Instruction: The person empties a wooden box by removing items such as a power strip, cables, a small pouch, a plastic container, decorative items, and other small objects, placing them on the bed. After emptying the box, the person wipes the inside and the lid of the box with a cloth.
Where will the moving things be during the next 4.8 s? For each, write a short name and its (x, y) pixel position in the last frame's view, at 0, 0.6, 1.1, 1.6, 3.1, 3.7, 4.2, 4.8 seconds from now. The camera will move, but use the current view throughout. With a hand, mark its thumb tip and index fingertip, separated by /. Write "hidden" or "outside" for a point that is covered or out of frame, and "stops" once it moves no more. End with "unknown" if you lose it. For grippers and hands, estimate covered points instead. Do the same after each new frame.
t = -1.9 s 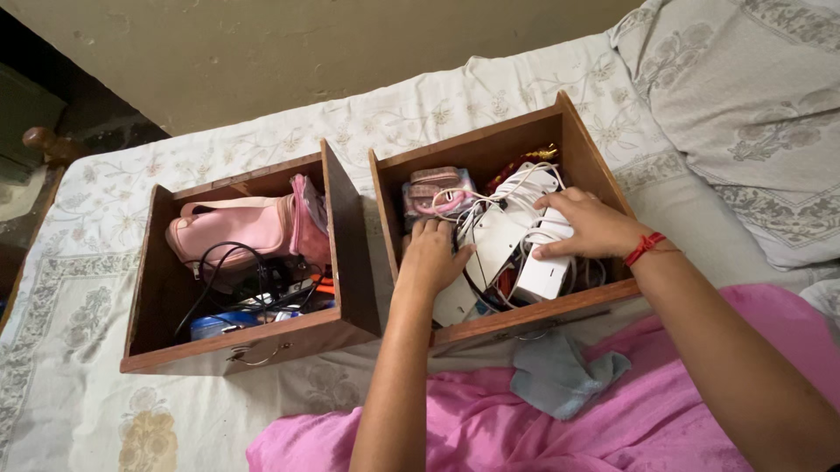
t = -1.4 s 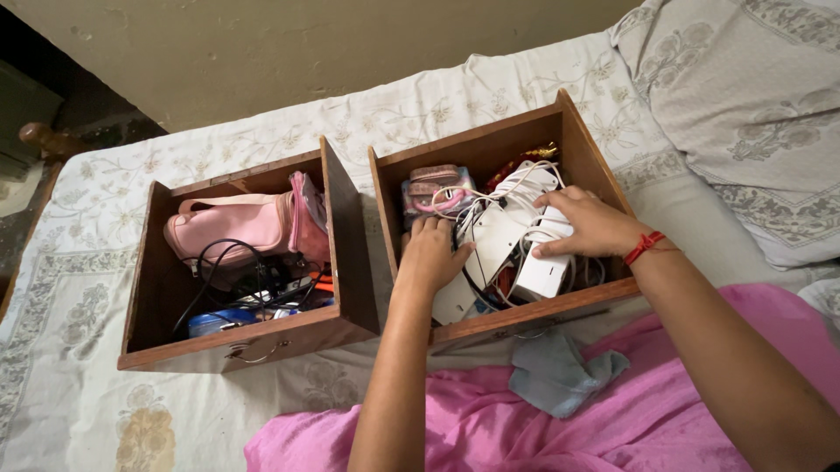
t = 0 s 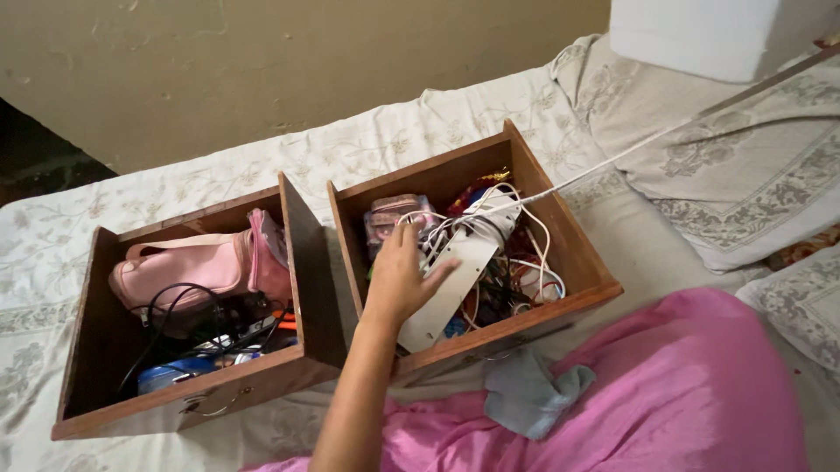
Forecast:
white boxy extension socket with cord: (709, 29) (702, 210) (659, 168) (607, 282) (643, 274) (629, 217) (738, 153) (683, 176)
long white power strip with red switches: (459, 269) (459, 269) (459, 269) (459, 269) (459, 269) (459, 269) (463, 259) (478, 235)
black cable: (441, 263) (441, 263) (441, 263) (441, 263) (554, 202) (601, 102) (743, 65) (717, 110)
left hand: (458, 260)/(420, 219) (486, 171)/(477, 178) (548, 228)/(524, 231) (476, 170)/(465, 158) (549, 100)/(551, 118) (465, 131)/(439, 135) (496, 285)/(445, 257) (490, 265)/(446, 246)
right hand: (612, 147)/(633, 89) (657, 204)/(677, 57) (696, 146)/(719, 79) (611, 254)/(625, 186) (639, 223)/(623, 149) (682, 173)/(678, 124) (749, 149)/(761, 112) (676, 184)/(670, 165)

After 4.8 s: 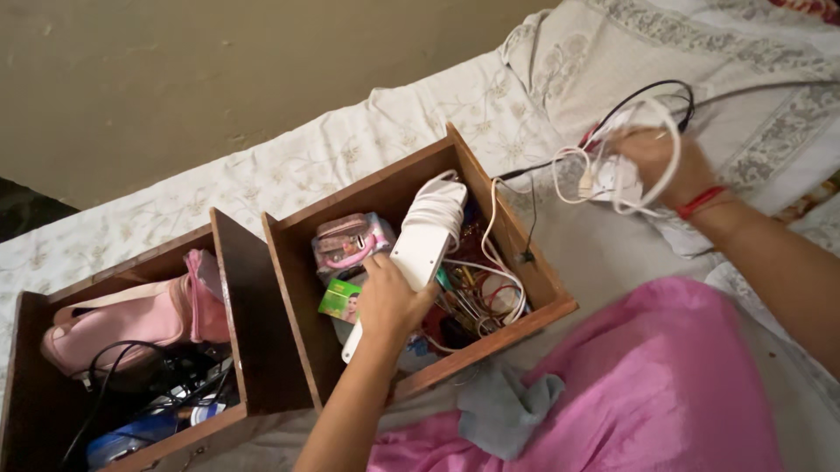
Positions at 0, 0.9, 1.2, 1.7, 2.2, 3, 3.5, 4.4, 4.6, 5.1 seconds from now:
white boxy extension socket with cord: (627, 164) (615, 150) stops
long white power strip with red switches: (412, 260) (360, 206) (357, 178) (563, 120) (580, 138) (547, 183) (535, 197) stops
black cable: (659, 84) (626, 100) stops
small green carton: (343, 300) (343, 300) (343, 300) (343, 300) (343, 300) (343, 300) (353, 300) (372, 298) (367, 274) (414, 192)
left hand: (434, 284)/(387, 268) (403, 239)/(375, 227) (405, 242)/(372, 213) (588, 154)/(553, 132) (606, 157)/(598, 160) (507, 231)/(504, 210) (366, 266)/(365, 256) (369, 303)/(332, 270) (385, 291)/(343, 261) (391, 273)/(361, 252)
right hand: (623, 172)/(614, 151) (496, 244)/(495, 242) (602, 108)/(601, 108) (779, 42)/(772, 27) (587, 233)/(595, 184) (566, 234)/(588, 194) (458, 237)/(453, 214) (406, 265)/(408, 248) (389, 253)/(402, 251) (438, 192)/(435, 176)

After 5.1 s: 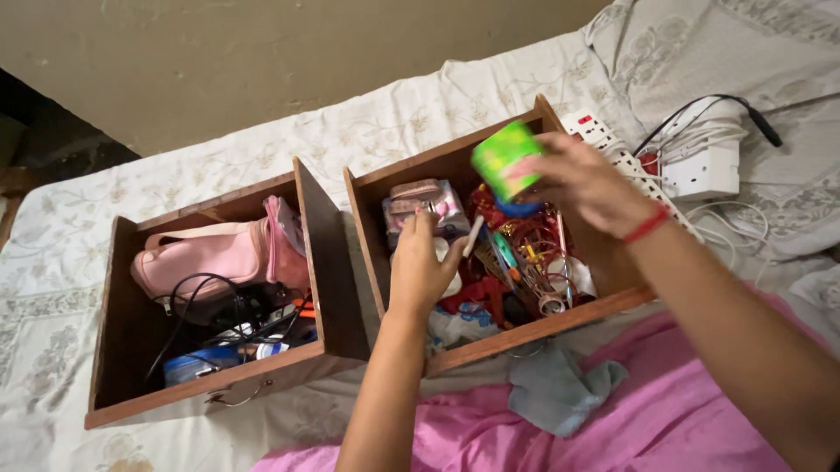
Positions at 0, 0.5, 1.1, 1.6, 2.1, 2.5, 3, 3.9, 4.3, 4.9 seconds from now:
small green carton: (508, 160) (685, 177) (673, 175) stops
pink and lilac unicorn pouch: (424, 210) (424, 210) (424, 210) (412, 205) (417, 210) (419, 213) (430, 197) (663, 71) (666, 64) (630, 93)
left hand: (465, 242)/(437, 217) (453, 249)/(432, 216) (406, 240)/(398, 201) (408, 237)/(392, 201) (420, 248)/(390, 207) (418, 238)/(390, 199) (472, 237)/(383, 187) (648, 258)/(629, 162) (675, 187)/(686, 120) (661, 198)/(672, 138)
right hand: (530, 164)/(522, 149) (695, 187)/(690, 179) (703, 174)/(724, 160) (429, 227)/(410, 173) (439, 240)/(417, 178) (431, 236)/(423, 176) (451, 230)/(430, 157) (671, 128)/(746, 22) (667, 94)/(729, 29) (627, 120)/(669, 68)

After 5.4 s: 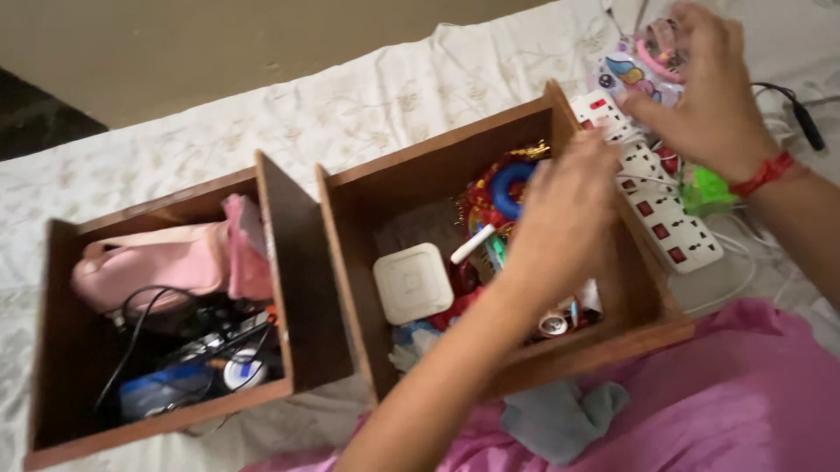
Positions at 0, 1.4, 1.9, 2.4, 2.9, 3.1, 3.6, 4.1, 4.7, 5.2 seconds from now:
plastic container with white and yellow lid: (413, 283) (479, 234) (833, 165) (679, 135) (659, 123) (659, 121) (671, 126) stops
knotted white plastic bag: (415, 346) (415, 346) (415, 346) (415, 346) (415, 346) (415, 346) (415, 346) (430, 357) (454, 302) outside
left hand: (598, 217)/(609, 143) (380, 224)/(348, 201) (672, 204)/(643, 167) (705, 247)/(727, 186) (702, 253)/(702, 213) (704, 261)/(725, 233) (438, 213)/(428, 187) (442, 253)/(429, 237) (380, 203)/(393, 212) (602, 252)/(599, 218)
right hand: (625, 105)/(685, 17) (488, 296)/(476, 204) (800, 225)/outside (666, 173)/(708, 111) (635, 171)/(677, 110) (639, 167)/(682, 101) (457, 330)/(431, 308) (456, 341)/(442, 338) (460, 286)/(444, 266) outside

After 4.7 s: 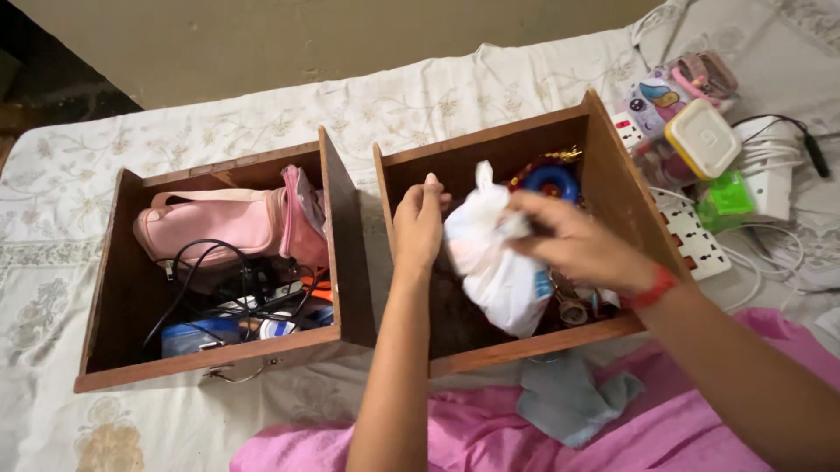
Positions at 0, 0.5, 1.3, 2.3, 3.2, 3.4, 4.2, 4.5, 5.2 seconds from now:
knotted white plastic bag: (499, 260) outside (772, 147) (790, 154) stops
gold lettered stencil plate: hidden hidden hidden hidden (500, 247) (495, 242) (490, 225) (468, 198) (467, 206)
red cloth with gold tinsel fringe: (541, 168) (541, 168) (541, 168) (541, 168) (541, 168) (541, 168) (541, 168) (541, 168) (572, 156)
left hand: (432, 178)/(439, 190) (634, 224)/(633, 194) (771, 258)/(788, 228) (472, 244)/(464, 219) (464, 240)/(462, 221) (478, 243)/(468, 222) (491, 213)/(480, 201) (462, 176)/(460, 173) (463, 162)/(478, 199)
right hand: (507, 245)/(494, 226) outside (786, 164)/outside (494, 262)/(474, 249) (510, 258)/(506, 243) (499, 234)/(504, 222) (501, 158)/(491, 174) (513, 205)/(491, 189) (529, 213)/(519, 202)

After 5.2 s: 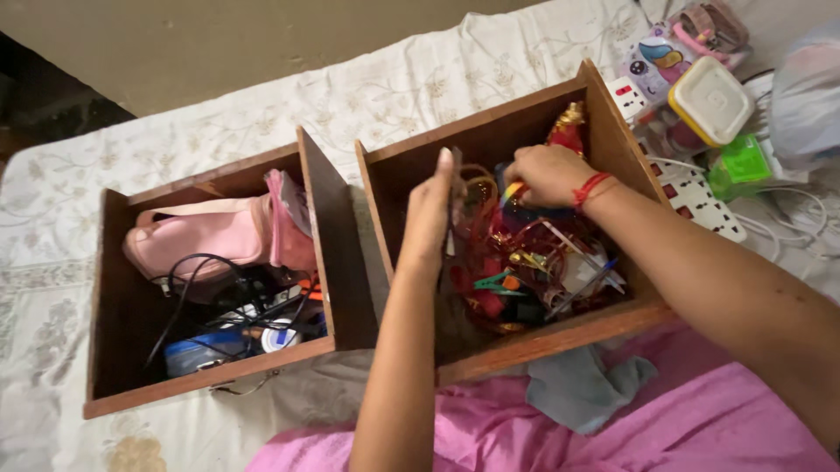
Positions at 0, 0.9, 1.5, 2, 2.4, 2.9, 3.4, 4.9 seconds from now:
gold lettered stencil plate: (454, 203) (468, 217) (717, 180) (696, 223) (714, 261) (707, 242) (700, 218) (700, 218)
round rainbow pop-it toy: (522, 197) (608, 119) (773, 81) (750, 125) (780, 122) (793, 116) stops
red cloth with gold tinsel fringe: (564, 138) (645, 212) (755, 164) (738, 180) (741, 171) (754, 179) stops
left hand: (443, 158)/(465, 196) (465, 184)/(464, 191) (715, 116)/(722, 131) (675, 168)/(652, 171) (742, 145)/(716, 129) (493, 173)/(488, 160) (469, 232)/(460, 220) (463, 235)/(455, 219)
right hand: (524, 200)/(513, 189) (707, 79)/(666, 85) outside (789, 125)/outside (757, 134)/(835, 62) (564, 189)/(557, 137) (529, 237)/(495, 197) (516, 224)/(501, 216)

